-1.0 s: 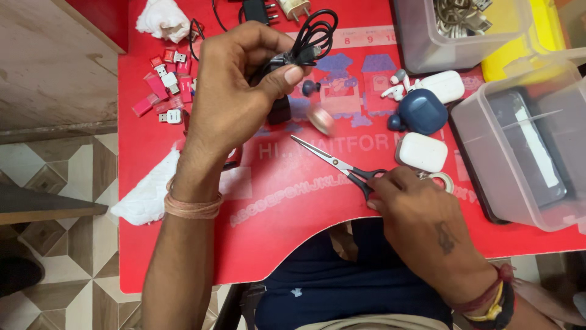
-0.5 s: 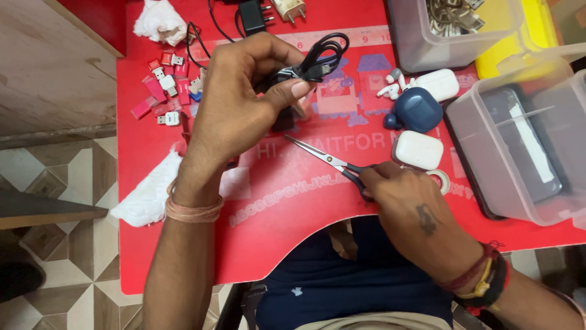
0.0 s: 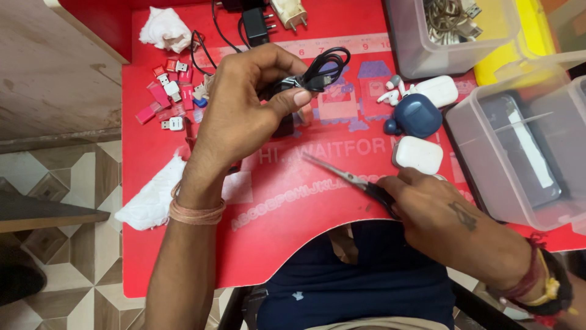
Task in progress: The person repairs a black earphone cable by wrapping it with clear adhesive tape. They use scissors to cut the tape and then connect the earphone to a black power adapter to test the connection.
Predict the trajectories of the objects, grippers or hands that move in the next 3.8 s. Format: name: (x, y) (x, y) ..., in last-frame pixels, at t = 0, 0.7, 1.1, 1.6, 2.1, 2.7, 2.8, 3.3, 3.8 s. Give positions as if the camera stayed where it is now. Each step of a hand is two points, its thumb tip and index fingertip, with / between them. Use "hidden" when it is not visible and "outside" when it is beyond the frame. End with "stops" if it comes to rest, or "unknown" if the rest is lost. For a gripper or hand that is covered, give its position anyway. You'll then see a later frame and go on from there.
coiled black cable: (313, 76) (316, 97) (311, 88) (315, 95) (315, 95) (304, 72) (298, 66) (291, 52) (290, 57)
black-handled scissors: (357, 182) (394, 134) (394, 130) (383, 125) (382, 125) (384, 154) (382, 166) (352, 181) (351, 183)
clear pinkish tape roll: (305, 115) (301, 118) (299, 120) (305, 122) (303, 124) (299, 115) (304, 125) (305, 138) (305, 138)
left hand: (306, 94)/(304, 77) (306, 112)/(308, 85) (293, 102)/(302, 80) (305, 106)/(313, 84) (304, 110)/(313, 88) (296, 90)/(296, 74) (293, 85)/(291, 70) (284, 76)/(285, 65) (282, 82)/(285, 69)
right hand: (405, 210)/(379, 185) (432, 169)/(425, 137) (434, 169)/(426, 127) (420, 155)/(413, 122) (427, 151)/(413, 122) (424, 184)/(418, 157) (419, 196)/(413, 171) (399, 204)/(382, 184) (373, 189)/(378, 179)

